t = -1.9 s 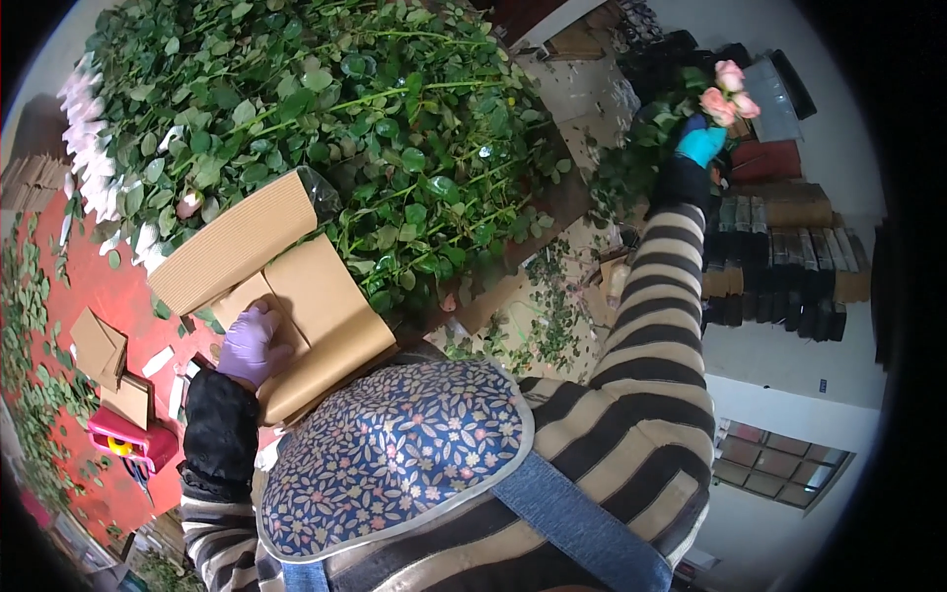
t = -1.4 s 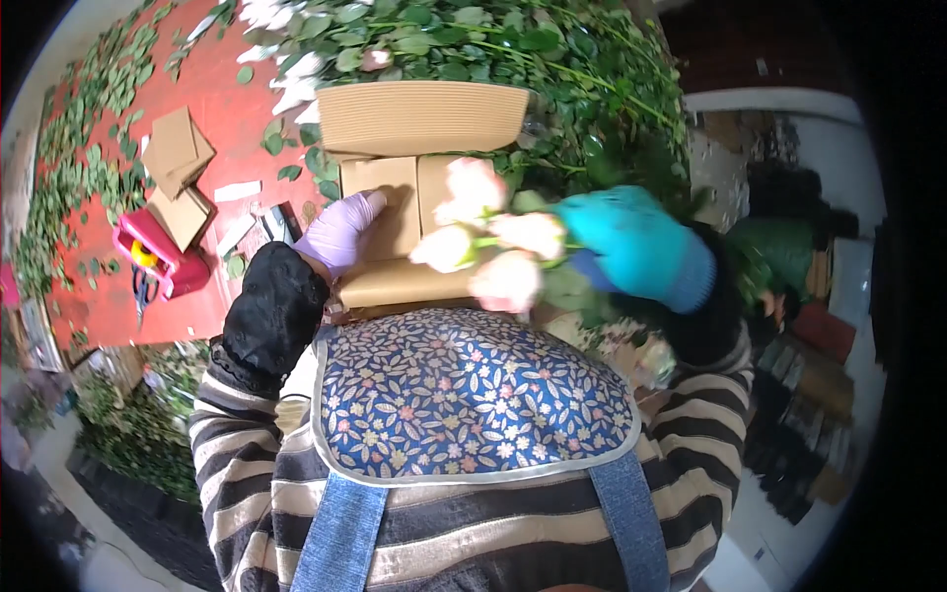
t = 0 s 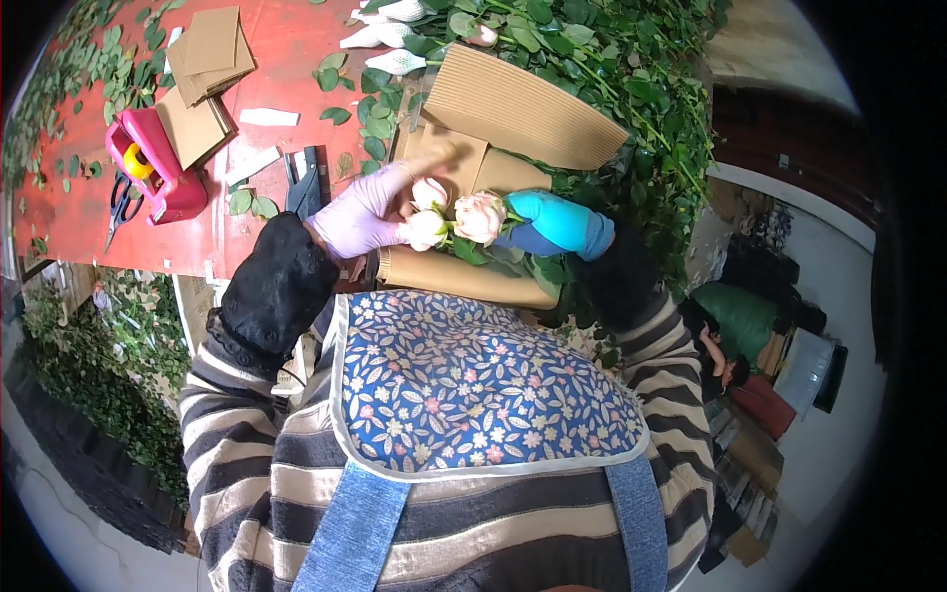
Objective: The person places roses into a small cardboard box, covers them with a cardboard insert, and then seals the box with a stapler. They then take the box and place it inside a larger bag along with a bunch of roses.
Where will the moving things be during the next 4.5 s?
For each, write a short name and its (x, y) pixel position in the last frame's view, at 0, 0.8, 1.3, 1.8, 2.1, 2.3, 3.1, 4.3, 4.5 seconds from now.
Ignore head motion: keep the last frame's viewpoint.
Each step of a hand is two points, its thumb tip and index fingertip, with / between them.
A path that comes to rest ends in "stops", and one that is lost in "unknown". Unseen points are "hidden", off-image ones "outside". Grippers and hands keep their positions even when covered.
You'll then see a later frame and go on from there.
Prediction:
bunch of pink roses: (471, 222) (459, 220) (482, 221) (473, 214) (471, 202) (471, 208) (469, 200) (492, 212) (481, 209)
left hand: (432, 240)/(447, 177) (428, 220)/(397, 186) (418, 222)/(435, 195) (420, 220)/(432, 188) (421, 217)/(450, 183) (417, 219)/(446, 191) (419, 211)/(460, 172) (414, 214)/(447, 186) (410, 215)/(439, 186)
right hand: (492, 230)/(492, 225) (501, 226)/(500, 213) (534, 231)/(528, 195) (515, 227)/(504, 193) (502, 187)/(484, 165) (487, 176)/(470, 176) (492, 169)/(517, 154) (645, 210)/(652, 184) (536, 219)/(537, 183)

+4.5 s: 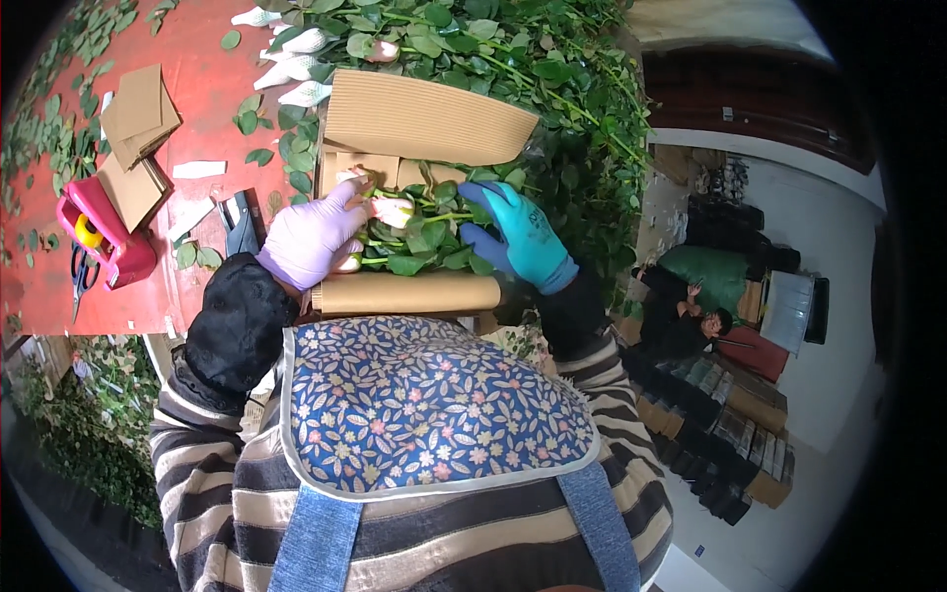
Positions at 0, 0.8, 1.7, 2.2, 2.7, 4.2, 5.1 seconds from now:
bunch of pink roses: (414, 226) (416, 225) (421, 219) (403, 218) (407, 215) (389, 209) (394, 202)
left hand: (346, 244)/(369, 210) (357, 238)/(371, 211) (349, 242)/(377, 204) (345, 245)/(386, 179) (347, 239)/(382, 171) (347, 231)/(362, 169) (330, 247)/(330, 234)
right hand: (471, 227)/(466, 190) (614, 188)/(609, 159) (479, 169)/(472, 145) (446, 185)/(446, 172) (498, 268)/(496, 254) (416, 241)/(401, 214) (405, 238)/(407, 231)

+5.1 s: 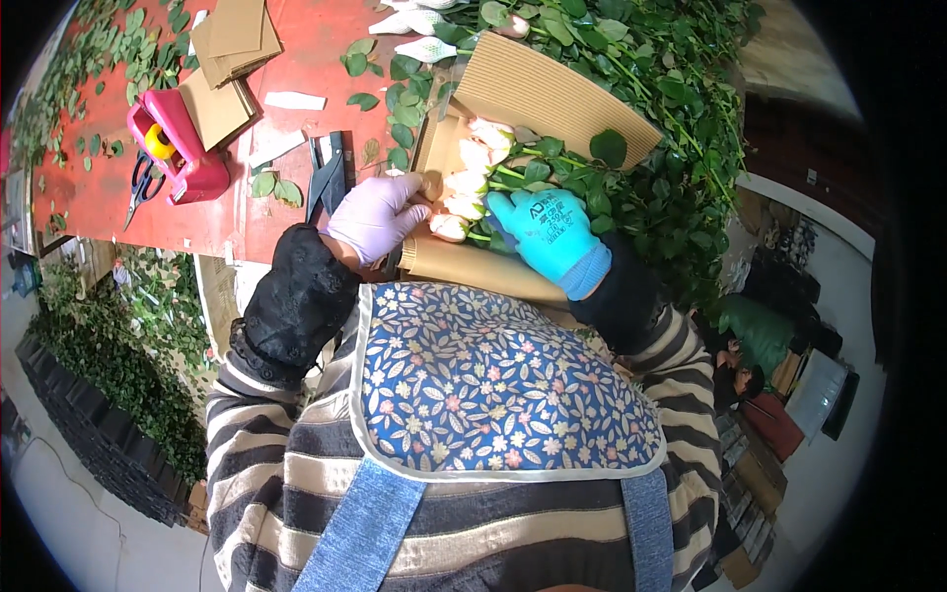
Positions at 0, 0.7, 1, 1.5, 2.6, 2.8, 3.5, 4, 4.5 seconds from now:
bunch of pink roses: (496, 178) (493, 177) (498, 179) (497, 179) (487, 175) (480, 172) (477, 172) (483, 173) (484, 170)
left hand: (421, 207)/(423, 194) (432, 193)/(447, 158) (467, 210)/(455, 188) (468, 205)/(456, 183) (420, 244)/(450, 236) (412, 240)/(434, 237) (415, 244)/(442, 239) (441, 243)/(468, 224) (441, 232)/(473, 218)
right hand: (499, 216)/(502, 209) (504, 217)/(503, 205) (500, 220)/(494, 202) (482, 238)/(482, 229) (477, 232)/(471, 225) (476, 232)/(479, 226) (485, 223)/(491, 218) (486, 231)/(494, 227) (498, 205)/(498, 189)

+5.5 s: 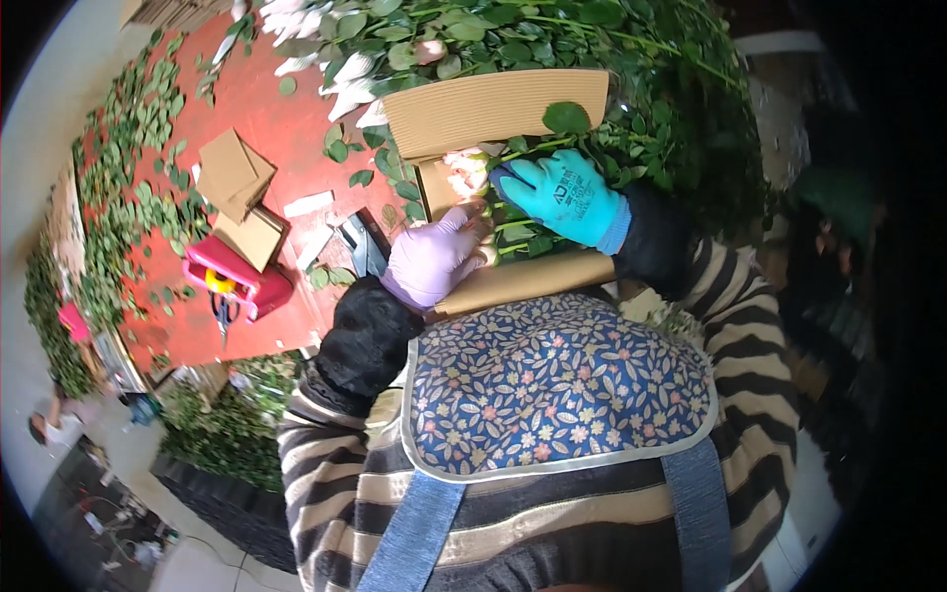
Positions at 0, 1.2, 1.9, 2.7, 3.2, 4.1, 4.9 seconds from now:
curled brown wrapping paper: (525, 280) (525, 280) (525, 280) (525, 280) (525, 280) (477, 187) (488, 186)
left hand: (477, 257)/(488, 223) (480, 252)/(485, 201) (474, 238)/(480, 200) (468, 250)/(477, 181) (460, 246)/(469, 174) (437, 203)/(438, 165) (480, 226)/(498, 193)
right hand: (523, 194)/(506, 183) (506, 194)/(499, 178) (503, 154)/(491, 139) (493, 162)/(481, 141) (624, 225)/(604, 193) (564, 139)/(550, 124) (493, 184)/(465, 158)

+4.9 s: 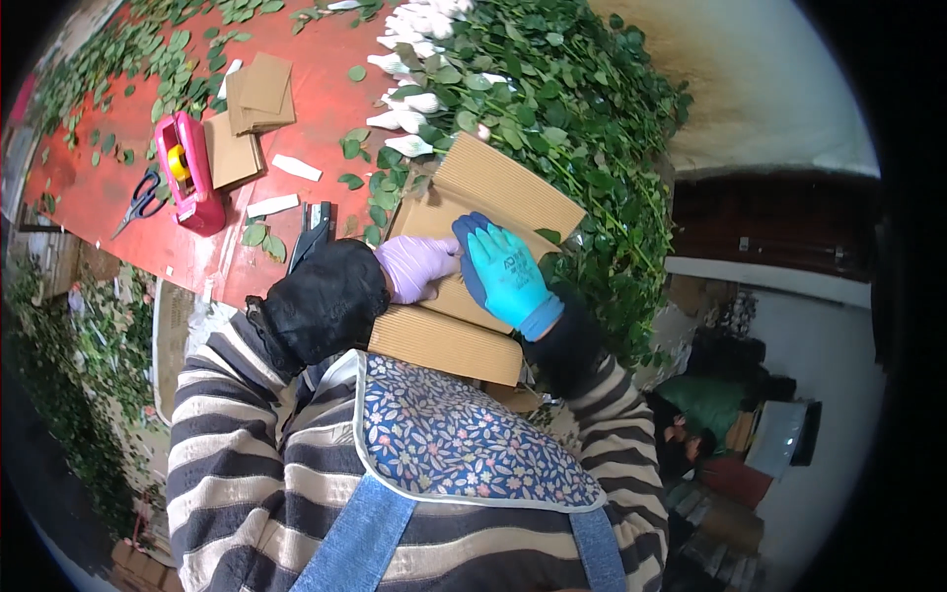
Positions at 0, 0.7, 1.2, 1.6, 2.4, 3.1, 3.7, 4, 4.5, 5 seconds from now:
curled brown wrapping paper: (459, 259) (468, 273) (489, 281) (458, 273) (484, 299) (475, 264) (476, 273) (485, 276) (494, 268) (510, 281)
small cardboard insert: (266, 84) (266, 84) (266, 84) (287, 73) (446, 262) (437, 252) (432, 260) (438, 264) (441, 250) (426, 250)
left hand: (429, 287)/(459, 269) (341, 274)/(351, 266) (344, 267)/(347, 256) (290, 85)/(254, 74) (430, 271)/(431, 260) (437, 263)/(416, 259) (401, 255)/(393, 246) (413, 276)/(409, 261) (420, 274)/(447, 223) (410, 270)/(441, 224)
right hand: (470, 259)/(464, 226) (500, 288)/(497, 241) (519, 300)/(520, 246) (486, 294)/(489, 247) (482, 269)/(468, 253) (451, 302)/(457, 243) (445, 305)/(454, 245) (444, 309)/(452, 251) (439, 307)/(455, 257) (490, 298)/(493, 268)

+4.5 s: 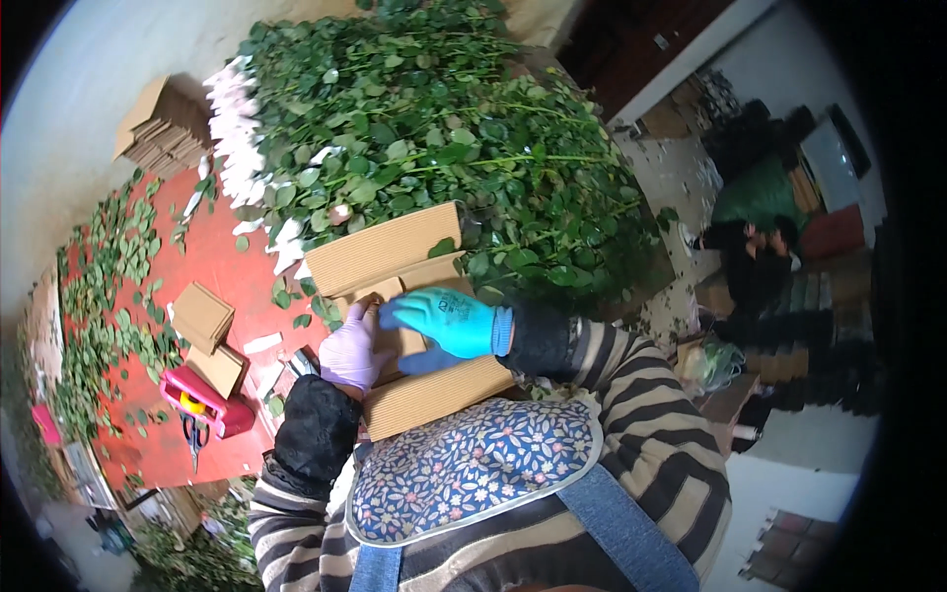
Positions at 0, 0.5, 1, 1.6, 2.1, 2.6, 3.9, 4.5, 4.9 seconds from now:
small cardboard insert: (382, 323) (378, 327) (383, 332) (374, 340) (377, 344) (376, 339) (381, 318) (376, 322) (371, 322)
rose with white net sleeve: hidden hidden hidden hidden (289, 176) outside (459, 349) (455, 356) (450, 357)
rose with white net sleeve: hidden hidden hidden hidden hidden hidden hidden (346, 163) (444, 295)
left hand: (390, 347)/(375, 296) (382, 349)/(372, 300) (393, 365)/(373, 310) (377, 369)/(360, 312) (381, 371)/(366, 317) (379, 373)/(359, 314) (379, 382)/(367, 303) (386, 380)/(371, 311) (389, 376)/(367, 311)
right hand: (410, 366)/(390, 322) (424, 339)/(405, 317) (451, 172)/(447, 164) (338, 174)/(337, 166) (335, 167)/(332, 159) outside (543, 285)/(531, 263) (421, 152)/(413, 142) (579, 206)/(555, 194)

